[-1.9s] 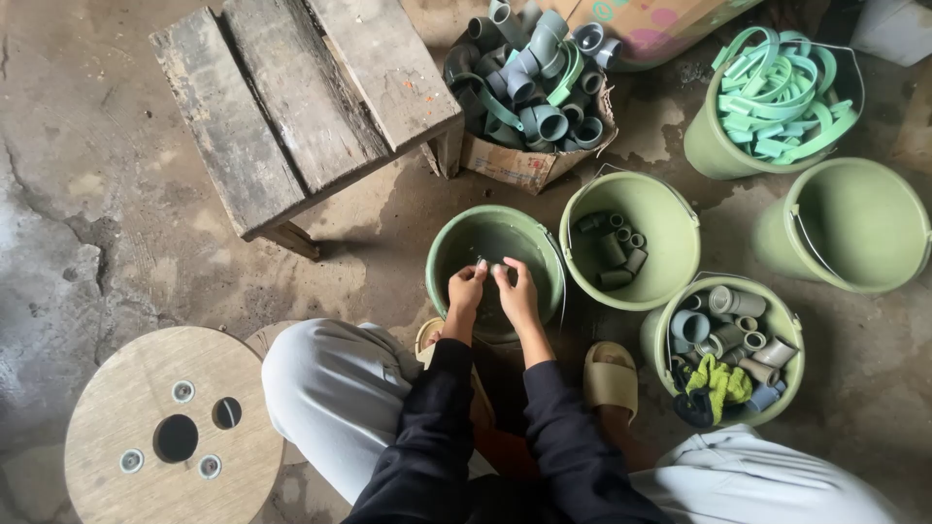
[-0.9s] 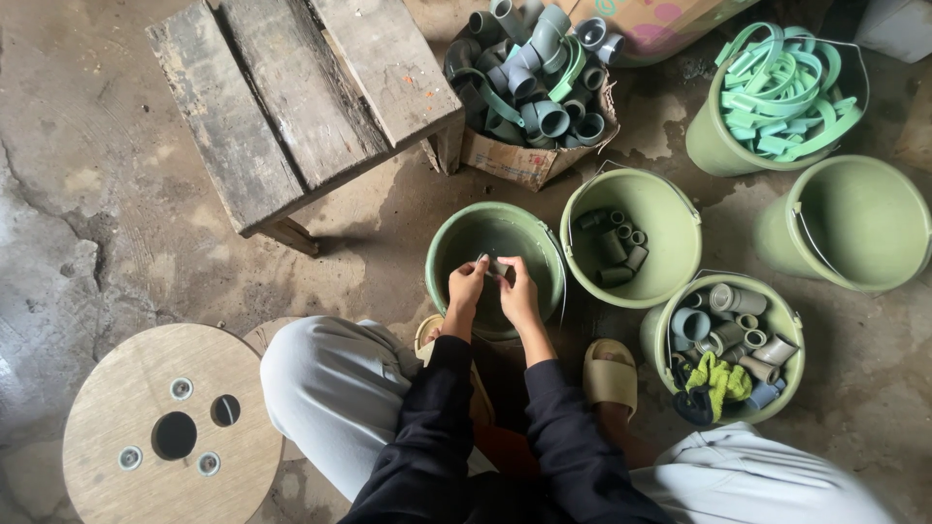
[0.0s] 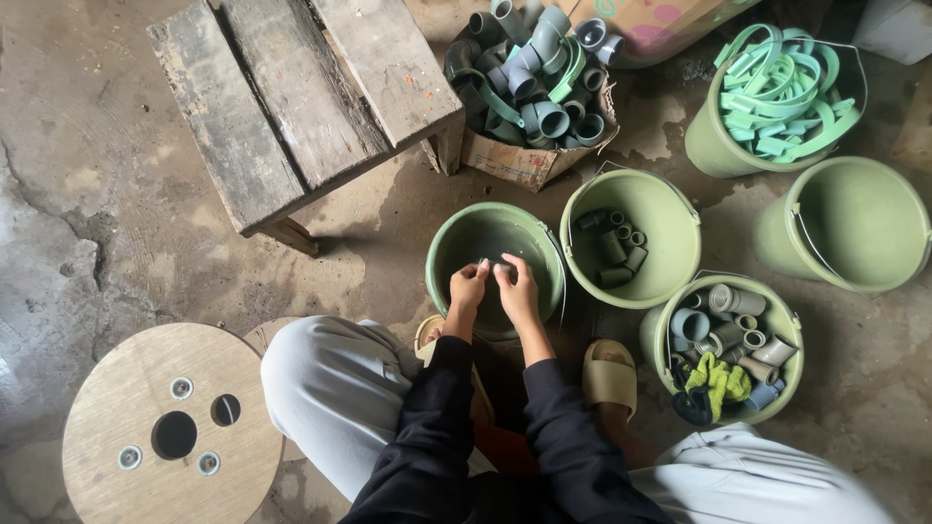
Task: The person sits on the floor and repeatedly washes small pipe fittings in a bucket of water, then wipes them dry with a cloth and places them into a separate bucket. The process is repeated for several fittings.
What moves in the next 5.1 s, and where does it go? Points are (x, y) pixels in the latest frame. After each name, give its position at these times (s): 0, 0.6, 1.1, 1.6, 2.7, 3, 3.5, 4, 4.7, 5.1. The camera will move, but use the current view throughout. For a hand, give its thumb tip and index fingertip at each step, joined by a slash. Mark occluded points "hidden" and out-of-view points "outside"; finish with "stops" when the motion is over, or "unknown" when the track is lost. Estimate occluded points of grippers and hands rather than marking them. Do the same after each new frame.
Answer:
grey pipe fitting: (495, 269) (492, 252) (496, 252) (494, 256) (716, 332) (745, 342) (728, 351) (587, 299) (544, 313) (565, 350)
yellow-green and black cloth: (711, 386) (711, 386) (711, 386) (711, 386) (711, 386) (731, 365) (845, 368) (609, 341) (571, 336) (597, 339)
left hand: (488, 260)/(488, 269) (503, 259)/(484, 238) (508, 262)/(495, 239) (508, 263)/(488, 246) (727, 354)/(713, 323) (757, 363)/(741, 331) (732, 338)/(725, 319) (571, 296)/(576, 269) (524, 305)/(544, 299) (540, 319)/(564, 328)
right hand: (497, 265)/(504, 255) (490, 270)/(504, 247) (494, 263)/(503, 241) (506, 257)/(501, 246) (734, 365)/(738, 359) (689, 369)/(711, 377) (802, 381)/(819, 368) (584, 341)/(601, 345) (542, 332)/(552, 319) (581, 329)/(592, 314)

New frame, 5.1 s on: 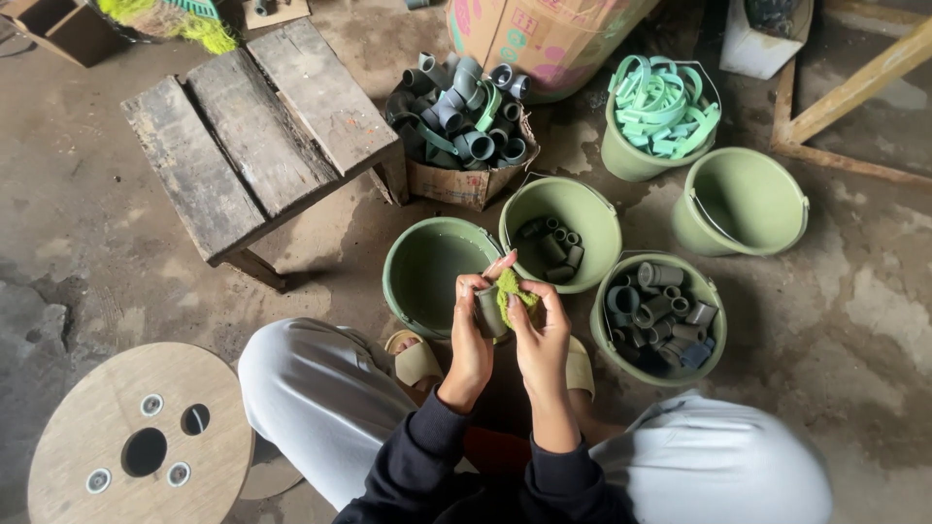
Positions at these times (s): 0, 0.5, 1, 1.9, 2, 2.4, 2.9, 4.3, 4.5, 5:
grey pipe fitting: (491, 311) (501, 309) (493, 289) (499, 317) (497, 309) (500, 311) (508, 304) (512, 303) (518, 310) (486, 290)
yellow-green and black cloth: (513, 294) (518, 290) (507, 301) (525, 299) (520, 298) (520, 306) (529, 308) (532, 310) (541, 307) (513, 317)
left hand: (464, 286)/(488, 293) (474, 285)/(511, 280) (470, 270)/(509, 256) (439, 316)/(508, 299) (430, 298)/(501, 292) (474, 293)/(514, 293) (487, 271)/(509, 279) (484, 290)/(518, 284) (494, 296)/(528, 289) (448, 283)/(501, 260)
right hand: (509, 299)/(518, 287) (514, 306)/(523, 296) (493, 317)/(507, 307) (521, 308)/(532, 305) (513, 310)/(523, 305) (505, 319)/(528, 312) (516, 316)/(535, 310) (511, 317)/(534, 306) (530, 309)/(542, 302) (500, 325)/(514, 313)

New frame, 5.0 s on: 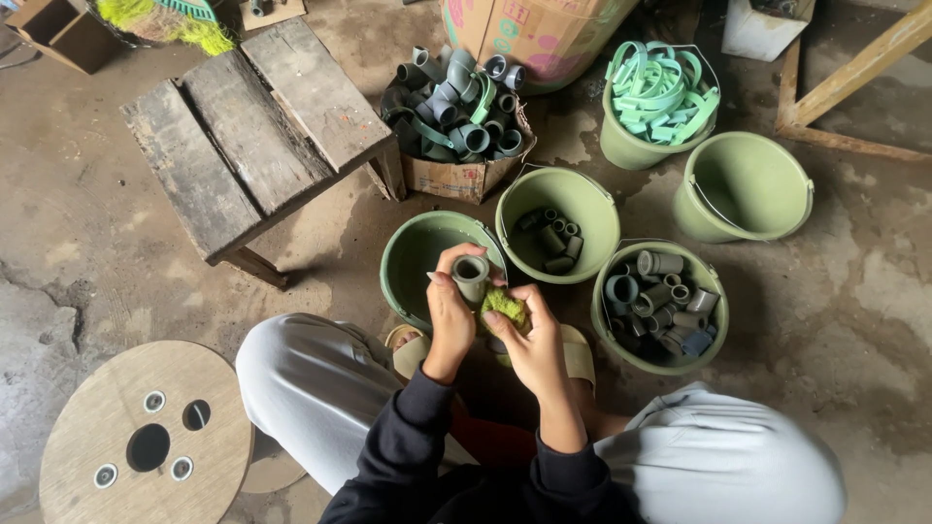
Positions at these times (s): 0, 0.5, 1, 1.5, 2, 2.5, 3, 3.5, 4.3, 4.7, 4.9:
grey pipe fitting: (470, 279) (481, 297) (506, 298) (520, 294) (516, 288) (512, 288) (513, 298) (455, 278) (475, 310) (484, 312) (499, 317)
yellow-green and black cloth: (502, 307) (501, 300) (529, 302) (551, 304) (541, 300) (544, 286) (545, 309) (510, 323) (513, 311) (510, 319) (530, 318)
left hand: (431, 274)/(486, 250) (461, 271)/(505, 267) (470, 269)/(494, 263) (512, 308)/(516, 278) (505, 298)/(492, 274) (495, 293)/(488, 277) (505, 315)/(502, 281) (427, 276)/(448, 251) (421, 281)/(488, 290) (440, 269)/(497, 298) (455, 284)/(507, 307)
right hand: (489, 315)/(503, 304) (482, 324)/(517, 281) (509, 309)/(548, 280) (539, 295)/(563, 273) (522, 301)/(559, 279) (515, 303)/(551, 276) (539, 299)/(550, 274) (525, 318)/(543, 276) (501, 328)/(538, 267) (484, 325)/(519, 273) (499, 321)/(534, 296)

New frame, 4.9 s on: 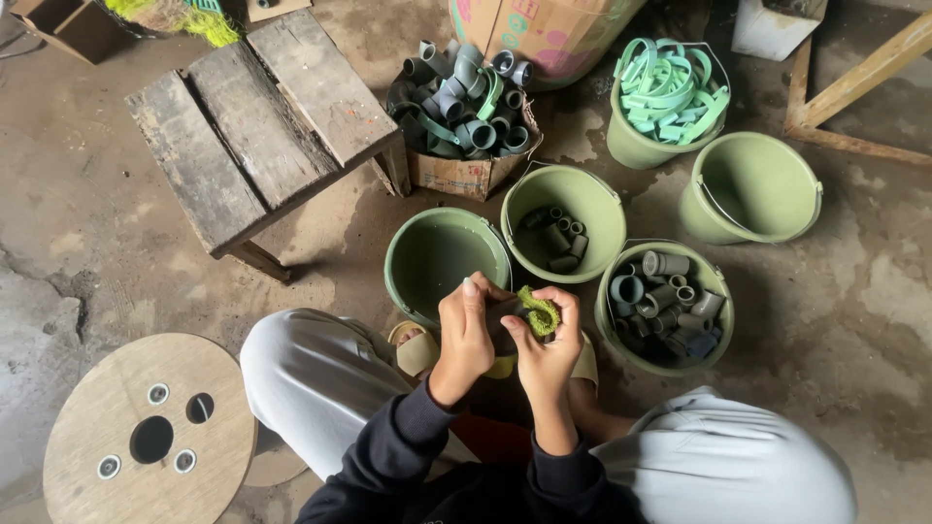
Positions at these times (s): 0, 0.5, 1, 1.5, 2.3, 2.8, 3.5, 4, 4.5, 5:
grey pipe fitting: (502, 314) (495, 306) (520, 306) (527, 300) (518, 303) (515, 302) (523, 299) (532, 308) (511, 274) (527, 261)
yellow-green and black cloth: (534, 316) (522, 310) (544, 322) (556, 318) (547, 311) (544, 312) (554, 308) (556, 323) (526, 304) (547, 293)
left hand: (459, 281)/(511, 305) (447, 265)/(488, 283) (488, 291)/(499, 306) (501, 319)/(505, 273) (492, 305)/(488, 283) (488, 297)/(493, 282) (496, 297)/(501, 284) (519, 332)/(499, 298) (498, 298)/(484, 280) (517, 283)/(522, 274)
right hand: (503, 318)/(538, 294) (501, 317)/(545, 266) (520, 323)/(575, 301) (527, 322)/(586, 306) (515, 322)/(571, 307) (527, 313)/(566, 300) (538, 311)/(576, 298) (582, 301)/(595, 279) (533, 307)/(551, 258) (554, 300)/(565, 275)

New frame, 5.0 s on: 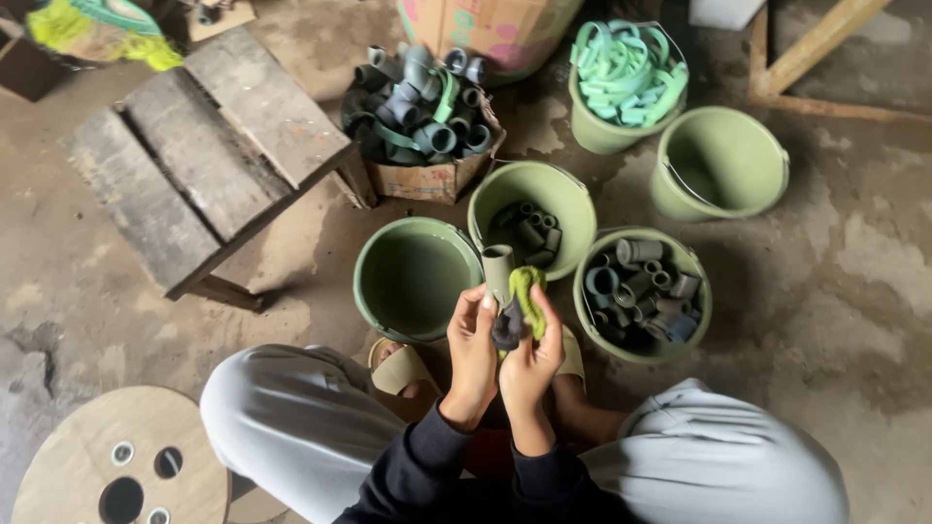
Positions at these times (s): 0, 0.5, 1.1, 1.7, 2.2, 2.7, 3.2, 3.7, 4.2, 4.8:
grey pipe fitting: (498, 274) (650, 289) (639, 287) (630, 286) stops
yellow-green and black cloth: (520, 307) (650, 330) (604, 317) stops
grey pipe fitting: (529, 236) (529, 236) (529, 236) (529, 236) (482, 196) (414, 269) (418, 283) (406, 273) (411, 270) (415, 271)
left hand: (489, 298)/(494, 288) (633, 301)/(631, 290) (566, 257)/(566, 255) (513, 213)/(509, 224) (476, 193)/(462, 182) (383, 262)/(393, 267) (405, 274)/(401, 284) (409, 268)/(406, 282) (410, 267)/(409, 267) (404, 264)/(410, 262)
right hand: (527, 313)/(536, 287) (663, 324)/(682, 317) (648, 300)/(672, 283) (535, 255)/(545, 254) (499, 199)/(498, 191) (436, 269)/(428, 260) (433, 279)/(430, 274) (405, 276)/(395, 260) (415, 273)/(413, 260) (421, 264)/(427, 272)

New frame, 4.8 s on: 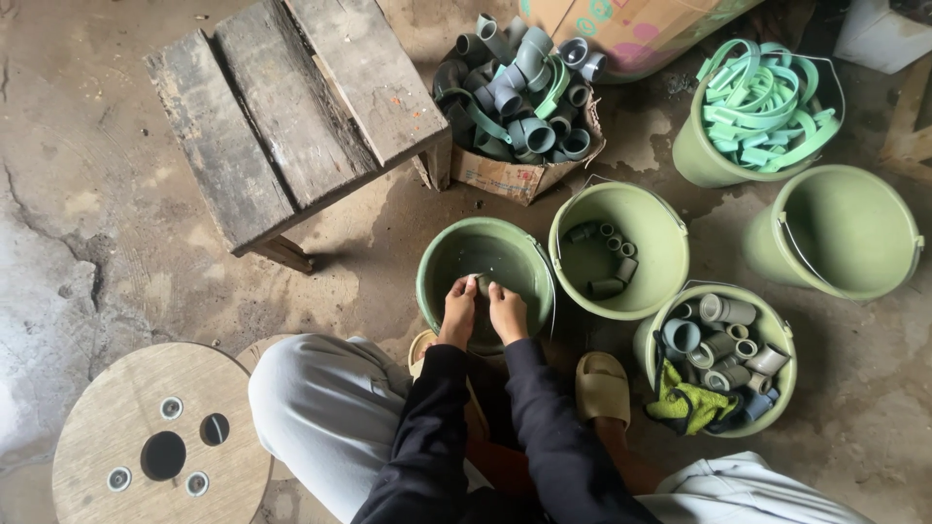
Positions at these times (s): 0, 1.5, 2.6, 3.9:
grey pipe fitting: (482, 285) (485, 278) (485, 287) (507, 257)
left hand: (471, 275)/(478, 275) (478, 263)/(468, 282) (476, 268)/(466, 273) (517, 273)/(505, 233)
right hand: (491, 281)/(492, 287) (483, 274)/(495, 272) (488, 294)/(485, 277) (504, 271)/(525, 236)

